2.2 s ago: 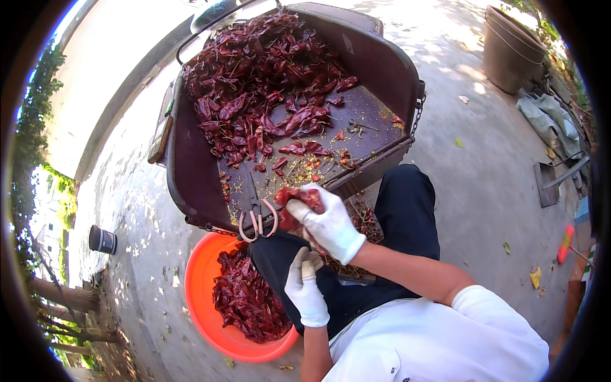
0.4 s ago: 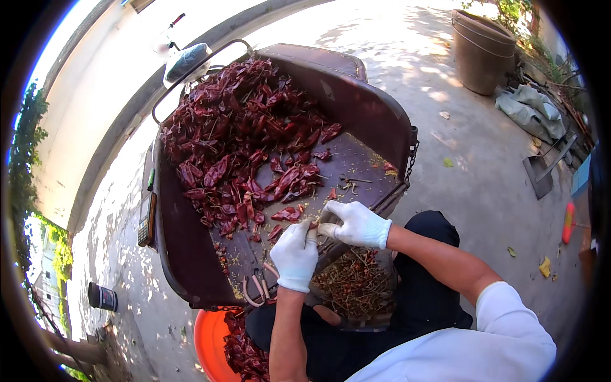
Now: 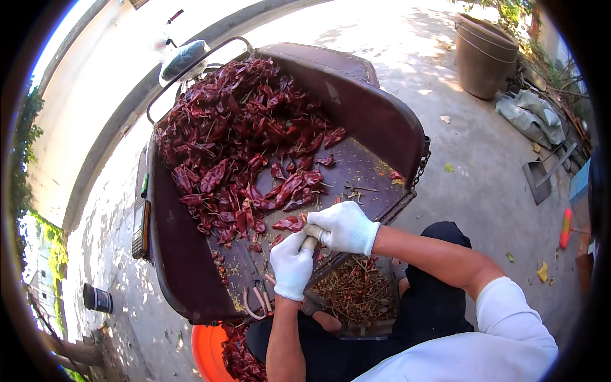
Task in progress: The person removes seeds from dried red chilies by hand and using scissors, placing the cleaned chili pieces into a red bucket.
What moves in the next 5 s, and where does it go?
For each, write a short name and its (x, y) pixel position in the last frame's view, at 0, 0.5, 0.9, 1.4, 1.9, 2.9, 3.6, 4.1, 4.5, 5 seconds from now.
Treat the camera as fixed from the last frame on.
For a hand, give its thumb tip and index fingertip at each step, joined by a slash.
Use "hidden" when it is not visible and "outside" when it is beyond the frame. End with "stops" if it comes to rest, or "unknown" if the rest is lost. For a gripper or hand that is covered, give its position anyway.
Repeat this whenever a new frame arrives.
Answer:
bunch of dried red chilies: (311, 239) (304, 243) (296, 248) (296, 247) (304, 239) (310, 251) (273, 245) (273, 241) (298, 242) (302, 247)
broad dried red chili: hidden hidden hidden hidden hidden (305, 199) (305, 199) (297, 213) (300, 236) (306, 243)
left hand: (312, 237)/(309, 235) (296, 233)/(297, 223) (294, 239)/(296, 225) (305, 237)/(293, 214) (314, 240)/(316, 237) (330, 248)/(314, 237) (270, 242)/(287, 237) (284, 236)/(276, 223) (310, 239)/(298, 225) (321, 246)/(315, 245)
right hand: (309, 229)/(314, 225) (322, 188)/(322, 181) (330, 189)/(334, 184) (333, 215)/(331, 206) (321, 232)/(312, 219) (320, 242)/(315, 232) (320, 192)/(318, 182) (317, 200)/(317, 199) (311, 228)/(310, 221) (312, 237)/(310, 229)

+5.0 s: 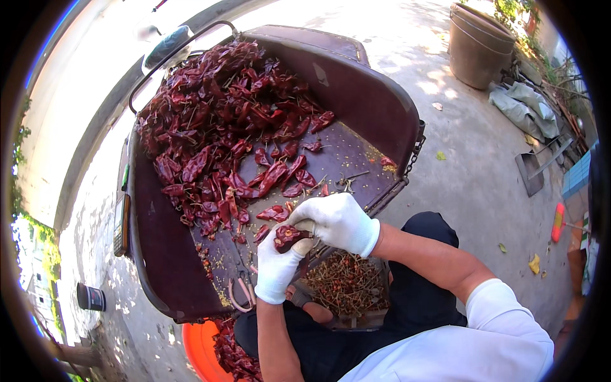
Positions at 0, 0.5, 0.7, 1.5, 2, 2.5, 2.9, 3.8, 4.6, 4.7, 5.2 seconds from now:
bunch of dried red chilies: (288, 238) (288, 240) (263, 247) (237, 240) (253, 239) (221, 245) (236, 243) (268, 236) (251, 314) (247, 330) (302, 343)
wrinkled dried red chili: (273, 213) (273, 213) (273, 213) (265, 211) (264, 228) hidden hidden hidden hidden hidden hidden
small dried red chili: (262, 232) (262, 232) hidden hidden hidden (258, 235) (260, 223) (276, 228) hidden hidden hidden
left hand: (308, 237)/(302, 236) (299, 233)/(287, 226) (271, 235)/(262, 228) (251, 231)/(242, 221) (271, 234)/(259, 218) (235, 239)/(231, 235) (254, 237)/(240, 222) (281, 232)/(272, 226) (268, 305)/(262, 297) (266, 317)/(257, 307) (323, 331)/(307, 314)
right hand: (299, 228)/(296, 219) (295, 206)/(291, 208) (301, 168)/(297, 168) (284, 204)/(286, 201) (272, 224)/(274, 226) (269, 227)/(264, 225) (277, 222)/(273, 212) (287, 229)/(285, 221) (311, 245)/(301, 238) (313, 256)/(303, 249) (331, 320)/(317, 312)

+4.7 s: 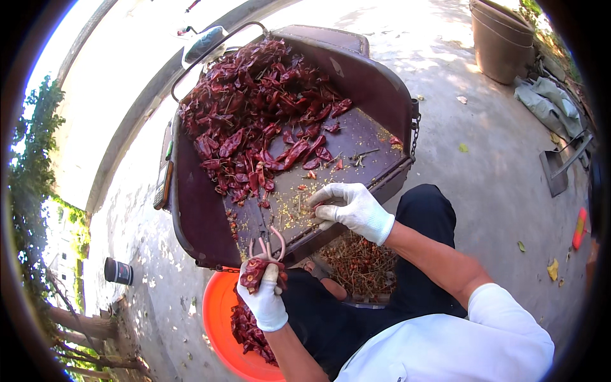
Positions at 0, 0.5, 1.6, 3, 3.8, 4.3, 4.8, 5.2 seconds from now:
bunch of dried red chilies: (256, 273) (299, 287) (317, 311) hidden hidden hidden hidden hidden
slender dried red chili: hidden hidden hidden (322, 292) (329, 290) (338, 295) (346, 287) (345, 262)
left hand: (274, 263)/(268, 254) (319, 277)/(308, 262) (340, 308)/(328, 287) (319, 295)/(312, 288) (324, 296)/(320, 290) (339, 300)/(334, 300) (312, 284)/(317, 283) (300, 281)/(306, 283)
right hand: (319, 210)/(311, 204) (326, 265)/(316, 258) (319, 317)/(310, 309) (329, 293)/(323, 284) (330, 291)/(328, 290) (343, 296)/(340, 291) (336, 273)/(329, 274) (344, 256)/(338, 255)

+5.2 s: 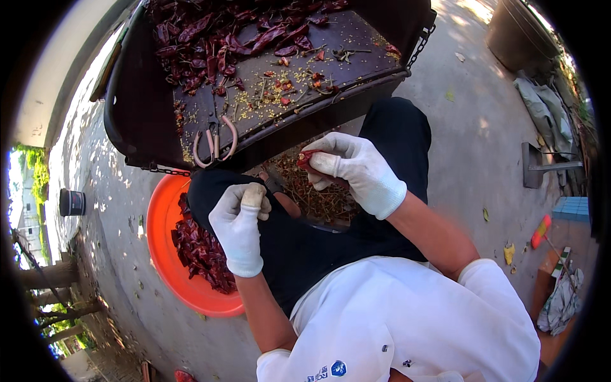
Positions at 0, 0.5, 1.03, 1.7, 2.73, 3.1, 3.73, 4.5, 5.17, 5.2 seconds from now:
slender dried red chili: (313, 164) (255, 209) hidden hidden hidden hidden hidden hidden hidden hidden
curved dried red chili: hidden (306, 34) (300, 40) (305, 52) (271, 70) (255, 71) (276, 60) (330, 39) (321, 41) (322, 41)
short dried red chili: (285, 49) (285, 49) (285, 49) (285, 49) (285, 49) (285, 49) (285, 49) (276, 72) (279, 65) (281, 66)
left hand: (251, 186)/(259, 190) (227, 207)/(225, 201) (175, 219)/(171, 210) (257, 69)/(261, 72) (271, 87)/(266, 81) (250, 77)/(252, 77) (264, 74)/(265, 65) (274, 73)/(268, 71) (277, 58)/(281, 63) (277, 61)/(281, 65)
right hand: (313, 155)/(305, 154) (278, 191)/(268, 183) (309, 50)/(309, 46) (312, 60)/(314, 58) (277, 79)/(286, 79) (297, 37)/(291, 51) (275, 64)/(272, 67) (324, 48)/(320, 44) (312, 61)/(300, 54) (311, 62)/(299, 53)

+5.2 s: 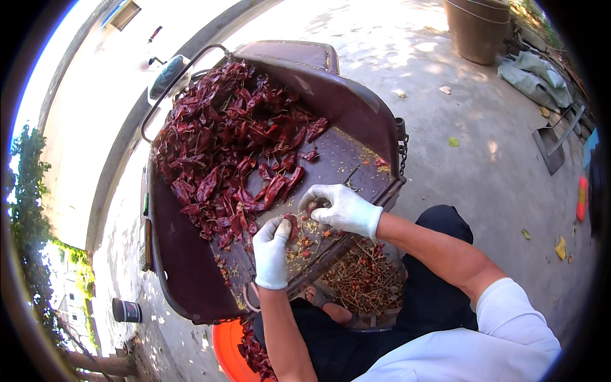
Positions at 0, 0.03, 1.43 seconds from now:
short dried red chili: (291, 226) (292, 228) (293, 241)
left hand: (287, 218)/(292, 217) (288, 221)/(294, 220) (288, 242)/(288, 232)
right hand: (317, 214)/(304, 209) (315, 216)/(303, 209) (305, 221)/(296, 207)

